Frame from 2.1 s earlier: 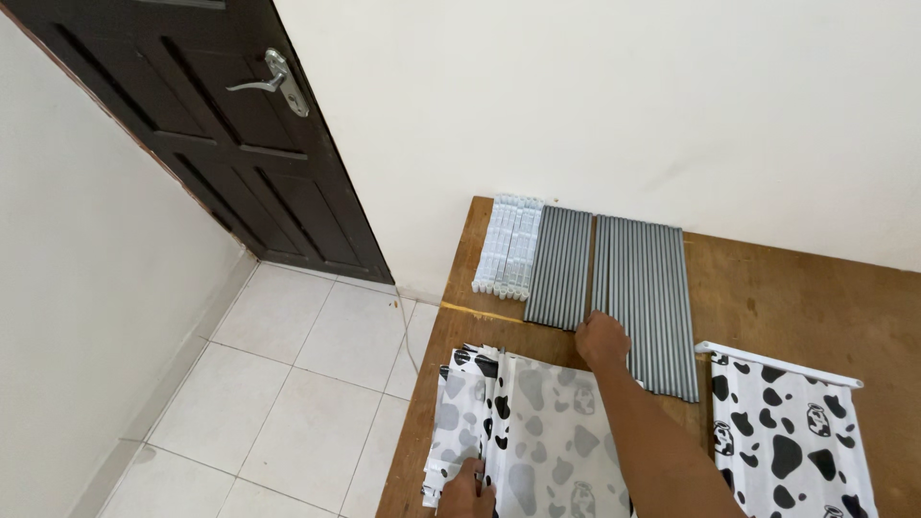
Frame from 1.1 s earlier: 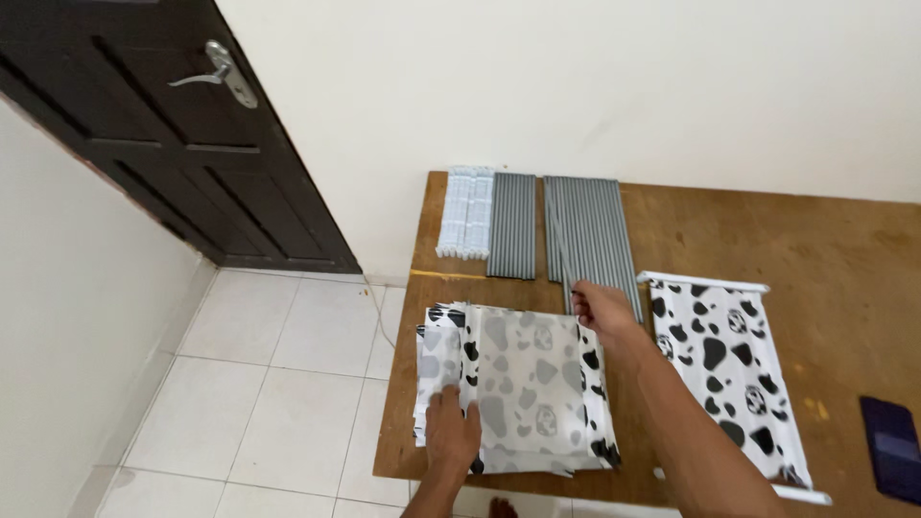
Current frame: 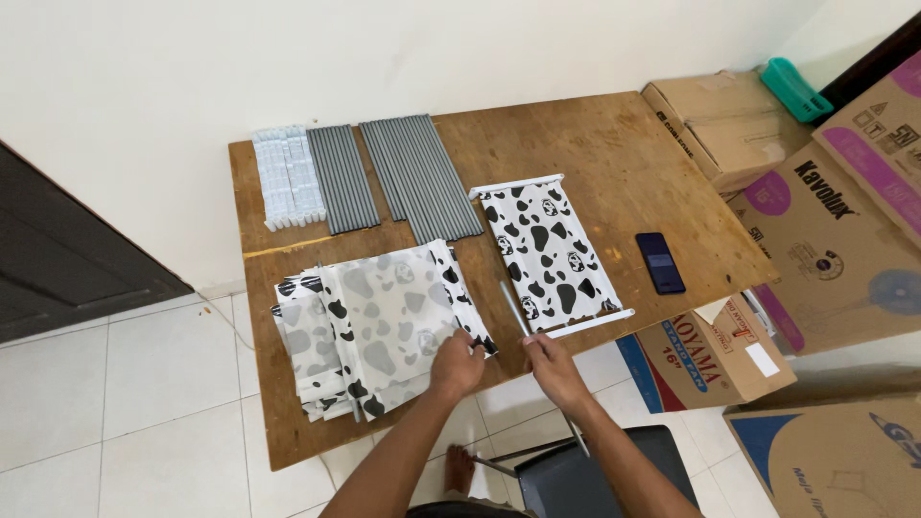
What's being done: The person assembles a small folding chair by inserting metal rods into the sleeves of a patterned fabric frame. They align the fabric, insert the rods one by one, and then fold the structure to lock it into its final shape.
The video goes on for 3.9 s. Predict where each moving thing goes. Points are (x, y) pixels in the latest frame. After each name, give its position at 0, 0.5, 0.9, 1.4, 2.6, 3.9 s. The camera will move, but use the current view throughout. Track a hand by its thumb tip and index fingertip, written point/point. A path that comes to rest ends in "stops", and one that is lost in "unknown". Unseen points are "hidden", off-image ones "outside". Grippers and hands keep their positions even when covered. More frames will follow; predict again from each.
gray metal rod: (544, 367) (549, 371) (564, 386) (561, 385) (524, 391) (514, 402)
left hand: (481, 349)/(469, 339) (458, 346)/(476, 322) (454, 342)/(475, 326) (454, 346)/(474, 326) (457, 341)/(473, 327) (468, 347)/(469, 344)
right hand: (528, 339)/(519, 349) (536, 364)/(534, 367) (537, 378)/(537, 381) (529, 379)/(531, 374) (513, 385)/(516, 393) (502, 378)/(496, 388)

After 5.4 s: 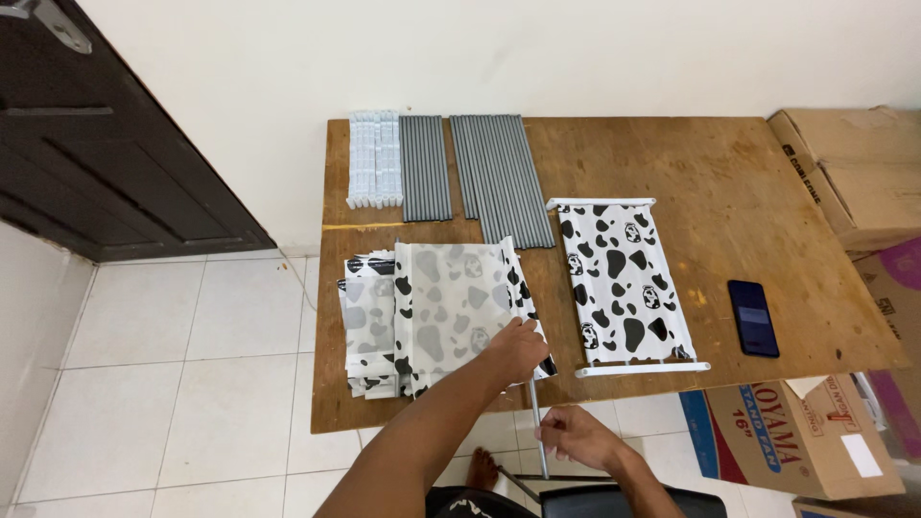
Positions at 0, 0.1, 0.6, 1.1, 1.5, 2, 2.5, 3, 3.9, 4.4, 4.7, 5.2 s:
gray metal rod: (537, 410) (537, 402) (542, 394) (544, 397) (545, 396) (550, 389) (543, 390) (541, 391) (526, 386) (518, 383) stops
cow-print fabric panel: (463, 314) (463, 314) (462, 318) (464, 321) (468, 322) (469, 324) (468, 331) (468, 333) (452, 332) (446, 330) stops
cow-print fabric panel: hidden hidden hidden hidden hidden hidden hidden hidden (522, 326) (531, 317) (542, 271) (531, 226)
left hand: (525, 365)/(530, 362) (526, 371)/(529, 365) (531, 371)/(533, 369) (536, 379)/(539, 375) (536, 397)/(537, 385) (529, 372)/(538, 341) (404, 342)/(390, 332) (406, 343)/(398, 336) (394, 353)/(390, 339) (380, 349)/(375, 334) (376, 350)/(369, 333) (425, 306)/(434, 319)
right hand: (538, 433)/(546, 442) (538, 421)/(546, 432) (542, 415)/(550, 428) (544, 402)/(548, 414) (547, 398)/(544, 405) (548, 391)/(547, 402) (542, 394)/(542, 404) (553, 376)/(563, 381) (534, 349)/(545, 341) (557, 322)/(560, 325) (600, 276)/(599, 282) (548, 240)/(541, 247)

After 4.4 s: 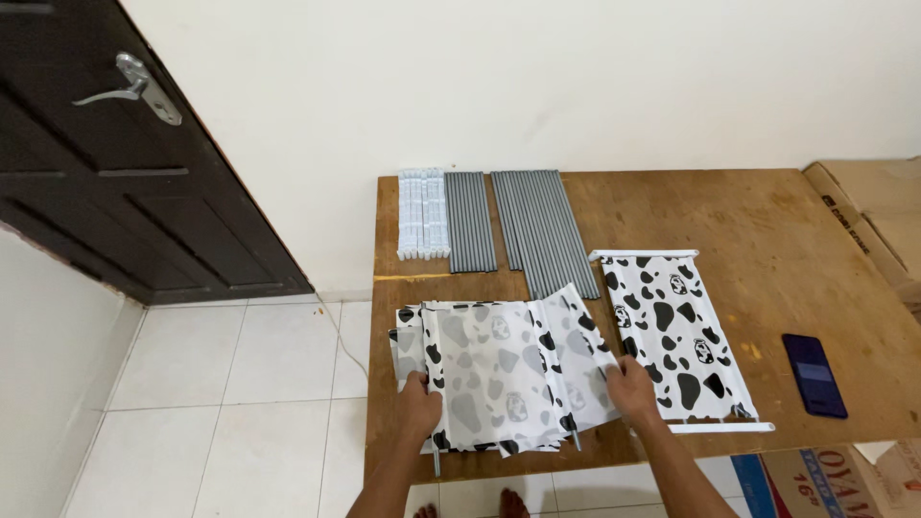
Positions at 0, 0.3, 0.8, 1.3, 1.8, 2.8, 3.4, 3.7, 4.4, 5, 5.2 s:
cow-print fabric panel: (581, 360) (595, 314) (596, 274) (524, 334) (504, 367) (497, 362) (494, 361) (495, 365) (505, 364) stops
gray metal rod: hidden hidden hidden hidden hidden (490, 215) (493, 210) (480, 213) (512, 320) (572, 458) (574, 457)
left hand: (432, 394)/(426, 379) (429, 395)/(420, 378) (481, 352)/(487, 364) (463, 360)/(457, 356) (454, 397)/(445, 392) (458, 405)/(455, 408) (457, 407)/(456, 408) (451, 403)/(451, 406) (464, 377)/(471, 383) (483, 359)/(490, 363) (484, 359)/(491, 363)
right hand: (610, 365)/(612, 369) (657, 320)/(655, 325) (614, 288)/(606, 294) (586, 361)/(582, 372) (533, 302)/(539, 297) (487, 267)/(495, 266) (488, 265)/(494, 266) (488, 253)/(497, 258) (504, 331)/(496, 332) (581, 471)/(582, 476) (583, 469)/(584, 475)

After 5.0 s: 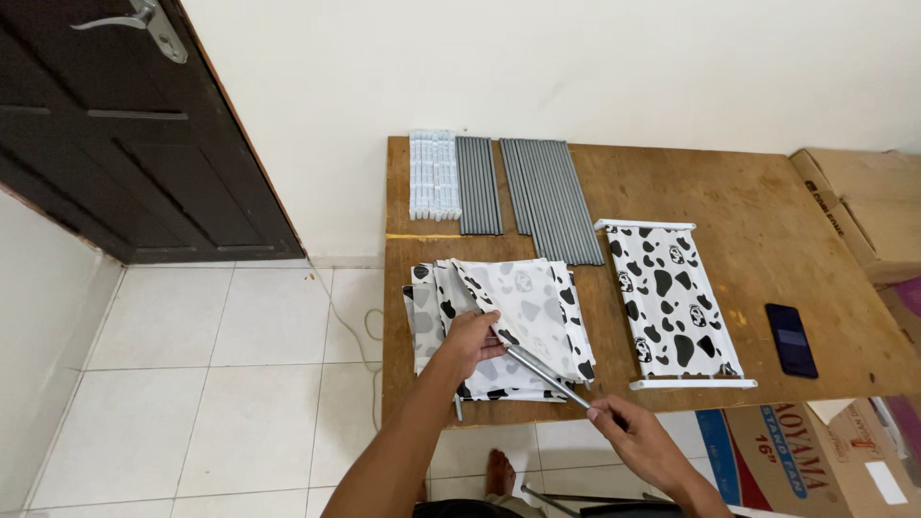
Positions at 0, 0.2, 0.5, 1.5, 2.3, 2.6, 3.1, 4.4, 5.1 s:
cow-print fabric panel: (521, 319) (521, 319) (522, 320) (524, 321) (525, 323) (527, 319) (534, 319) (495, 332) (502, 328)
gray metal rod: (583, 401) (585, 401) (588, 402) (551, 436) (512, 392) (511, 390) (505, 378) hidden hidden
left hand: (496, 312)/(501, 318) (498, 312)/(503, 318) (501, 317)/(505, 323) (505, 341)/(504, 347) (502, 345)/(498, 352) (502, 345)/(497, 353) (503, 351)/(494, 358) (440, 392)/(425, 378) (443, 374)/(429, 363)
right hand: (591, 414)/(589, 420) (592, 412)/(591, 419) (594, 414)/(594, 421) (543, 430)/(546, 439) (513, 404)/(519, 417) (513, 411)/(525, 426) (501, 394)/(515, 409) (493, 227)/(501, 232) (501, 225)/(506, 236)

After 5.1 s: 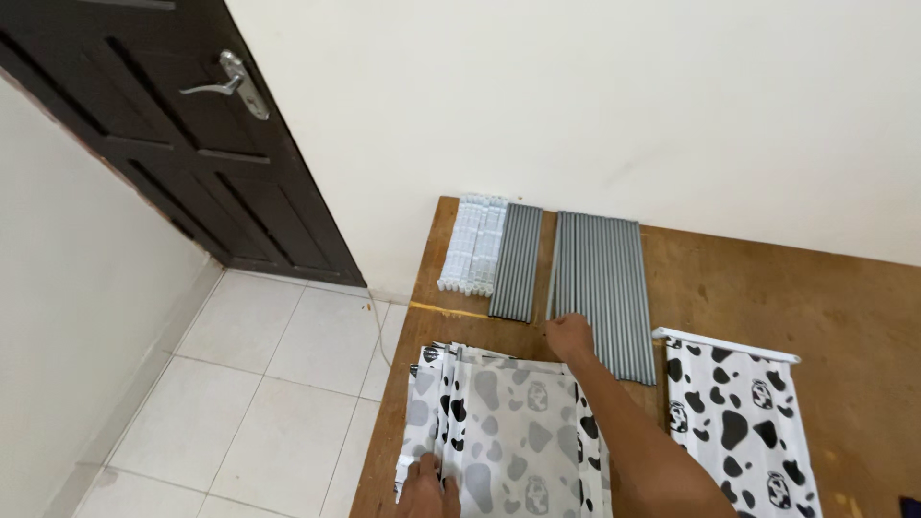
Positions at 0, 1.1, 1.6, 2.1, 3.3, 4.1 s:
cow-print fabric panel: (530, 439) (534, 465) (530, 457) (523, 451) (523, 452) (521, 442)
gray metal rod: (553, 273) outside outside outside outside outside
left hand: (450, 479)/(438, 462) outside outside outside outside outside
right hand: (547, 323)/(553, 334) outside outside outside outside outside

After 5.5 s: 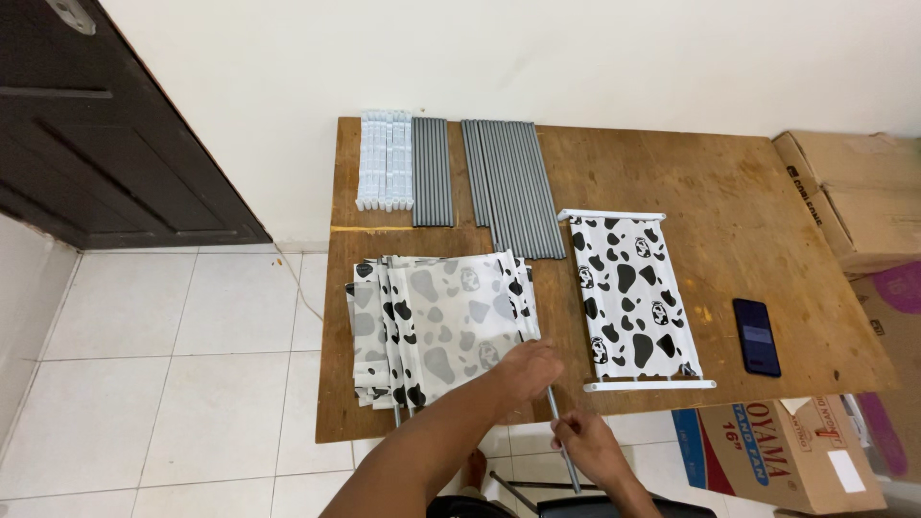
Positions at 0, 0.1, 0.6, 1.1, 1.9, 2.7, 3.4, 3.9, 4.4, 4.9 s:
cow-print fabric panel: (463, 322) (464, 322) (466, 323) (468, 324) (470, 328) (468, 328) (485, 309) (451, 316) (450, 307) (446, 326)
gray metal rod: (412, 411) (412, 411) (412, 411) (412, 411) (412, 411) (418, 418) (421, 401) (385, 321) (385, 305) (388, 325)
gray metal rod: (557, 420) (557, 419) (553, 396) (555, 401) (554, 391) (549, 388) (566, 373) (521, 321) (523, 317) (514, 324)
left hand: (537, 378)/(540, 380) (538, 381)/(538, 383) (544, 382)/(541, 381) (547, 384)/(549, 382) (545, 385)/(555, 366) (412, 349)/(395, 338) (419, 321)/(411, 309) (384, 324)/(378, 316) (384, 317)/(378, 307) (384, 331)/(374, 318)
right hand: (555, 422)/(556, 433) (552, 401)/(551, 409) (550, 402)/(554, 410) (556, 408)/(551, 414) (547, 405)/(551, 406) (529, 343)/(534, 342) (550, 322)/(553, 321) (517, 326)/(522, 328) (518, 325)/(522, 326) (506, 339)/(512, 335)

